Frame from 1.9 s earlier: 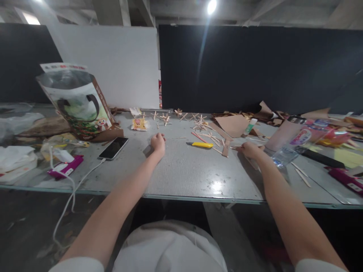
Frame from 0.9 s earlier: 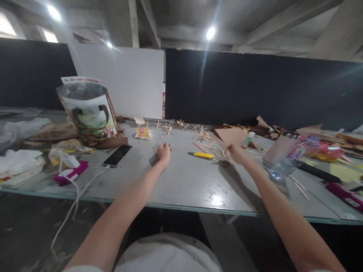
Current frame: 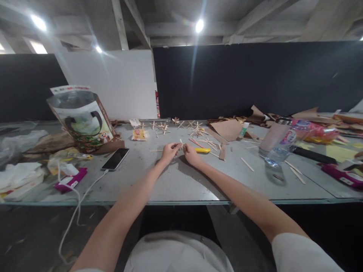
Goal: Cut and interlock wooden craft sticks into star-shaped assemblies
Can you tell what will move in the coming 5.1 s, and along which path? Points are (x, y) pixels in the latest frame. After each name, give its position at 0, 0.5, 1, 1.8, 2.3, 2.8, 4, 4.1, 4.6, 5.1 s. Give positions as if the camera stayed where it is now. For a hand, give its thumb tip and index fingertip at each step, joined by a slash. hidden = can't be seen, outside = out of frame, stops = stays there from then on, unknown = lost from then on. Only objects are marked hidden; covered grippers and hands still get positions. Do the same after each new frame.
bunch of wooden craft sticks: (181, 144) (178, 144) (178, 147) (180, 146) (180, 151) stops
left hand: (183, 143)/(182, 147) (181, 142)/(179, 147) (174, 141)/(175, 144) (178, 145)/(176, 146) (178, 152)/(178, 152) (178, 154)/(178, 154) (181, 156)/(178, 154) (181, 156)/(178, 155) (178, 155)/(175, 155) (175, 156)/(174, 155)
right hand: (180, 145)/(183, 150) (180, 147)/(182, 152) (179, 149)/(180, 152) (184, 149)/(183, 151) (185, 151)/(184, 152) (188, 143)/(186, 143) (186, 153)/(182, 156) (185, 153)/(181, 155) (187, 153)/(185, 153) (187, 154)/(185, 154)

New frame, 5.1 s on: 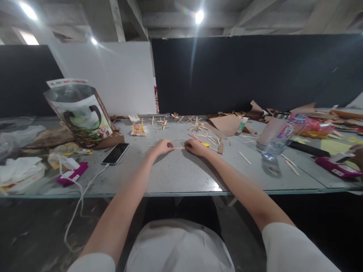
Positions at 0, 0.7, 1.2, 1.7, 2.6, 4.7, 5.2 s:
left hand: (174, 150)/(173, 149) (173, 149)/(171, 148) (174, 148)/(173, 149) (175, 144)/(173, 143) (176, 136)/(175, 139) unknown
right hand: (186, 148)/(184, 148) (186, 148)/(184, 149) (185, 148)/(184, 149) (185, 145)/(184, 146) (178, 145)/(176, 143) (175, 157)/(175, 140) (175, 157)/(174, 142)

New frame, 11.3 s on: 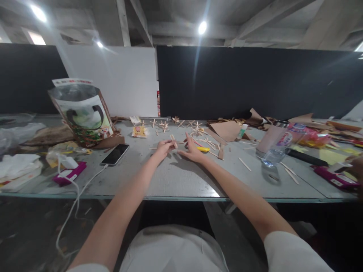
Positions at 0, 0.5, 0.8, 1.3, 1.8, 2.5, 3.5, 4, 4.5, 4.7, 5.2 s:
bunch of wooden craft sticks: (173, 141) (172, 143) (173, 143) (174, 146) (174, 147) (178, 153) stops
wooden craft stick: hidden hidden hidden hidden hidden hidden (181, 145) (180, 145) (169, 139) (165, 137) (169, 141)
yellow utility knife: (202, 150) (202, 150) (202, 150) (202, 150) (202, 150) (202, 150) (202, 150) (202, 150) (208, 149) (210, 149) (216, 148)
left hand: (175, 138)/(175, 140) (171, 137)/(172, 138) (171, 138)/(172, 139) (178, 141)/(176, 146) (177, 141)/(177, 147) (184, 145)/(181, 151) (183, 145)/(181, 147) (184, 146)/(182, 148) (173, 141)/(171, 137) (170, 142)/(165, 133) (170, 143)/(169, 133)
right hand: (177, 151)/(180, 134) (176, 155)/(175, 149) (177, 154)/(175, 149) (177, 154)/(176, 150) (178, 153)/(176, 148) (175, 157)/(177, 143) (186, 140)/(188, 147) (183, 141)/(187, 149) (188, 148)/(189, 147) (190, 149)/(192, 148) (206, 140)/(208, 140)

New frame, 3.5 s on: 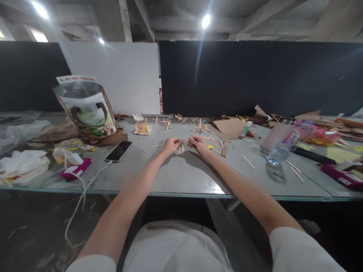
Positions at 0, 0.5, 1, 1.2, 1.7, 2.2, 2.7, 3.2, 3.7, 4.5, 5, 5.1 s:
wooden craft stick: (183, 142) (182, 142) (171, 136) (168, 134) (171, 137) (184, 146) hidden hidden hidden hidden hidden hidden
yellow utility knife: (209, 147) (209, 147) (211, 146) (214, 146) (219, 145) (224, 145) stops
left hand: (186, 141)/(183, 144) (186, 143)/(184, 144) (175, 138)/(173, 134) (172, 139)/(167, 130) (173, 140)/(172, 130) (183, 151)/(186, 141) (174, 148)/(182, 143) (183, 151)/(178, 149) (176, 149)/(175, 148) (182, 149)/(177, 150) stops
right hand: (188, 136)/(190, 143) (186, 138)/(190, 146) (190, 145)/(192, 144) (193, 145)/(194, 145) (209, 137)/(211, 137) (201, 142)/(200, 143) (204, 141)/(202, 143) (205, 142)/(202, 140) (204, 139)/(201, 138) (204, 138)/(200, 133) stops

